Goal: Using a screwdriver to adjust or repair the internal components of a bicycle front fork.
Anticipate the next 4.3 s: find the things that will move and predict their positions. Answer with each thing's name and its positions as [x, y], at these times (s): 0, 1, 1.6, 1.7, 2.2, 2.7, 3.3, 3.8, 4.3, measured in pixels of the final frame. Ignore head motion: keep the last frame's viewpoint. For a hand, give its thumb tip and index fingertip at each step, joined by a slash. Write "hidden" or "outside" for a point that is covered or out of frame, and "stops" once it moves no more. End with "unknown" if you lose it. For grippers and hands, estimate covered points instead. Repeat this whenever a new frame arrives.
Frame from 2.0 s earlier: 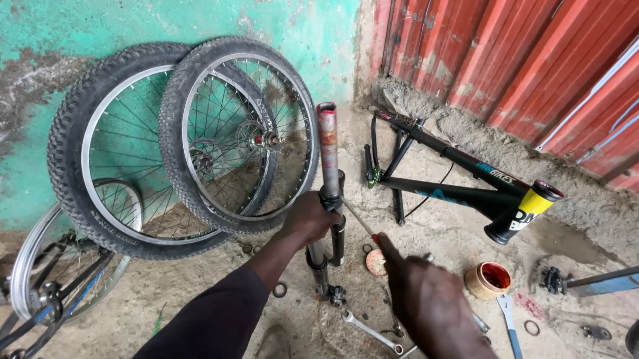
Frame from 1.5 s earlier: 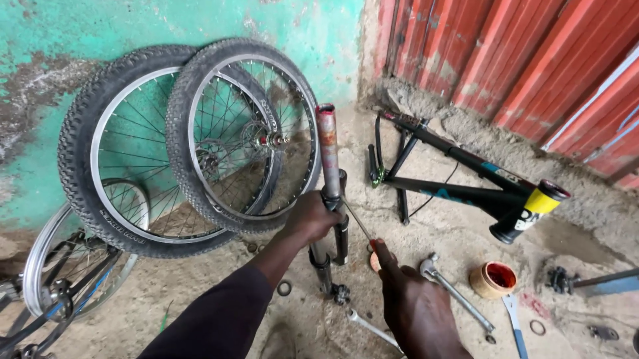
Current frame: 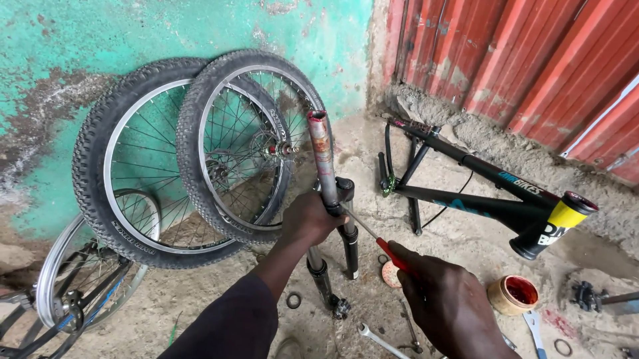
red-handled screwdriver: [381, 242] [376, 246] [369, 252] [369, 252] [363, 250] [367, 247] [394, 242] [389, 251] [387, 253]
left hand: [343, 223]/[333, 210] [348, 211]/[335, 207] [348, 205]/[330, 211] [348, 204]/[328, 213] [345, 201]/[326, 209] [347, 202]/[326, 213] [366, 210]/[338, 221] [359, 211]/[334, 212] [359, 208]/[331, 213]
right hand: [410, 281]/[394, 251] [404, 284]/[390, 262] [395, 294]/[382, 246] [401, 310]/[397, 279] [377, 292]/[369, 244] [384, 289]/[377, 248] [423, 277]/[420, 272] [411, 284]/[400, 259] [404, 292]/[398, 258]

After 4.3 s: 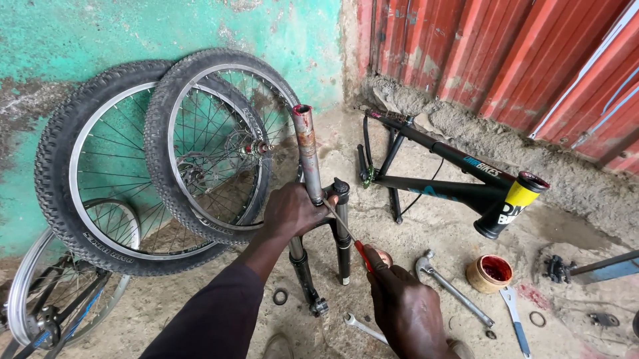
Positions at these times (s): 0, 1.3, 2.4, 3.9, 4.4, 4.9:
bicycle suspension fork: [316, 203] [327, 210] [330, 209] [335, 203] stops
red-handled screwdriver: [358, 244] [373, 247] [364, 253] [382, 229] [363, 243] [373, 232]
left hand: [333, 202]/[306, 209] [339, 221]/[320, 217] [346, 220]/[321, 216] [347, 216]/[348, 212] [337, 216]/[339, 211] [341, 220]/[341, 218]
right hand: [377, 281]/[369, 249] [408, 284]/[396, 257] [374, 288]/[370, 251] [413, 258]/[399, 238] [388, 290]/[369, 238] [402, 265]/[381, 228]

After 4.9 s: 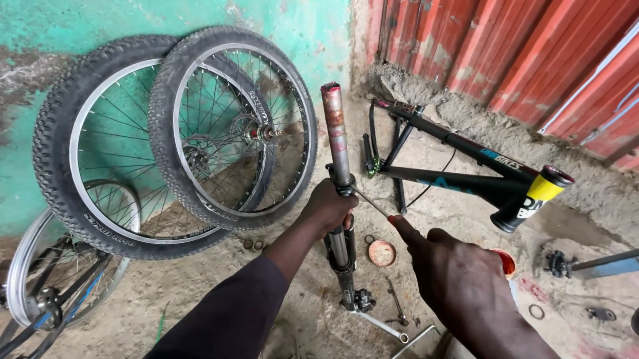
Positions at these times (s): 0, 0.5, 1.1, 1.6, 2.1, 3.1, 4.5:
red-handled screwdriver: [391, 219] [393, 237] [399, 228] [406, 227] [398, 229] [402, 226] [396, 233]
left hand: [353, 207]/[354, 204] [364, 209]/[361, 202] [357, 206]/[357, 198] [364, 209]/[365, 205] [367, 206]/[364, 193] [363, 208]/[364, 204] [363, 208]/[356, 196]
right hand: [422, 255]/[399, 216] [405, 267]/[400, 221] [430, 271]/[423, 244] [433, 266]/[425, 240] [417, 262]/[410, 252] [431, 263]/[419, 239] [414, 270]/[405, 233]

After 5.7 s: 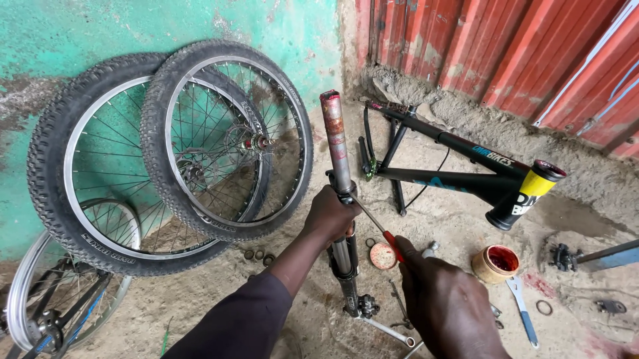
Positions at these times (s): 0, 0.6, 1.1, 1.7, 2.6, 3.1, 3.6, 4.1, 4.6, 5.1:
left hand: [358, 211]/[354, 202] [357, 211]/[351, 204] [354, 211]/[353, 204] [359, 210]/[352, 202] [352, 209]/[350, 203] [356, 208]/[355, 203] [359, 207]/[355, 203] [358, 207]/[354, 202] [366, 207]/[358, 205] [341, 193]/[365, 198]
right hand: [407, 270]/[399, 238] [401, 273]/[396, 235] [444, 270]/[443, 282] [416, 273]/[402, 235] [403, 276]/[395, 237] [411, 269]/[400, 235] [401, 276]/[395, 236] [407, 275]/[398, 240] [432, 278]/[429, 268] [429, 272]/[420, 234]

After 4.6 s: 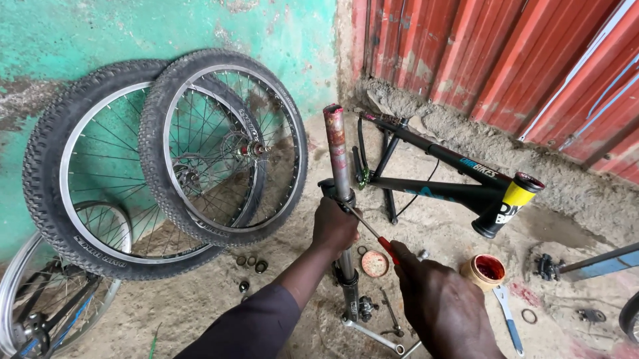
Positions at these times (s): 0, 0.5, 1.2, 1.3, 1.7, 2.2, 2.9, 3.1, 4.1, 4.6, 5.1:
red-handled screwdriver: [382, 240] [387, 235] [382, 235] [385, 238] [384, 236] [382, 239] [386, 233] [383, 235] [394, 232] [385, 239] [390, 238]
left hand: [360, 213]/[353, 210] [336, 199]/[359, 205] [330, 192]/[359, 211] [330, 196]/[359, 216] [331, 196]/[361, 209] [332, 196]/[360, 207] [332, 199]/[359, 214] stops
right hand: [422, 282]/[420, 273] [419, 276]/[412, 240] [401, 272]/[398, 233] [405, 271]/[400, 238] [408, 272]/[402, 236] [399, 273]/[395, 232] [421, 270]/[413, 244] [415, 274]/[402, 235] [418, 260]/[418, 250] [401, 269]/[399, 238] [405, 271]/[404, 242]

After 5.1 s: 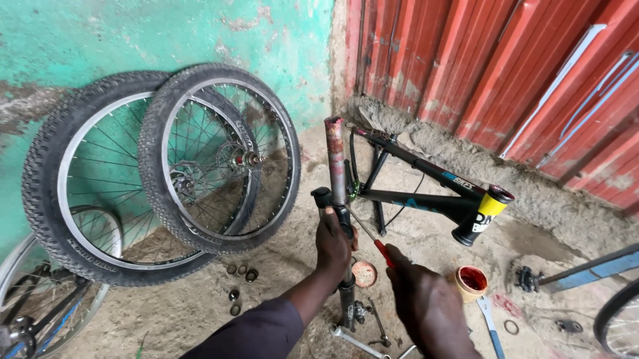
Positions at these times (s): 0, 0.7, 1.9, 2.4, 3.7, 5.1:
bicycle suspension fork: [340, 211] [378, 241] [328, 204] [335, 207] [329, 204] [329, 207]
red-handled screwdriver: [378, 243] [406, 224] [381, 242] [375, 240] [364, 247] [351, 257]
left hand: [325, 208]/[347, 216] [347, 247]/[348, 198] [308, 216]/[307, 212] [317, 215]/[311, 217] [311, 214]/[306, 213] [319, 223]/[307, 221]
right hand: [392, 274]/[392, 248] [397, 250]/[392, 254] [399, 268]/[396, 249] [402, 271]/[396, 254] [375, 271]/[368, 248] [354, 296]/[353, 288]

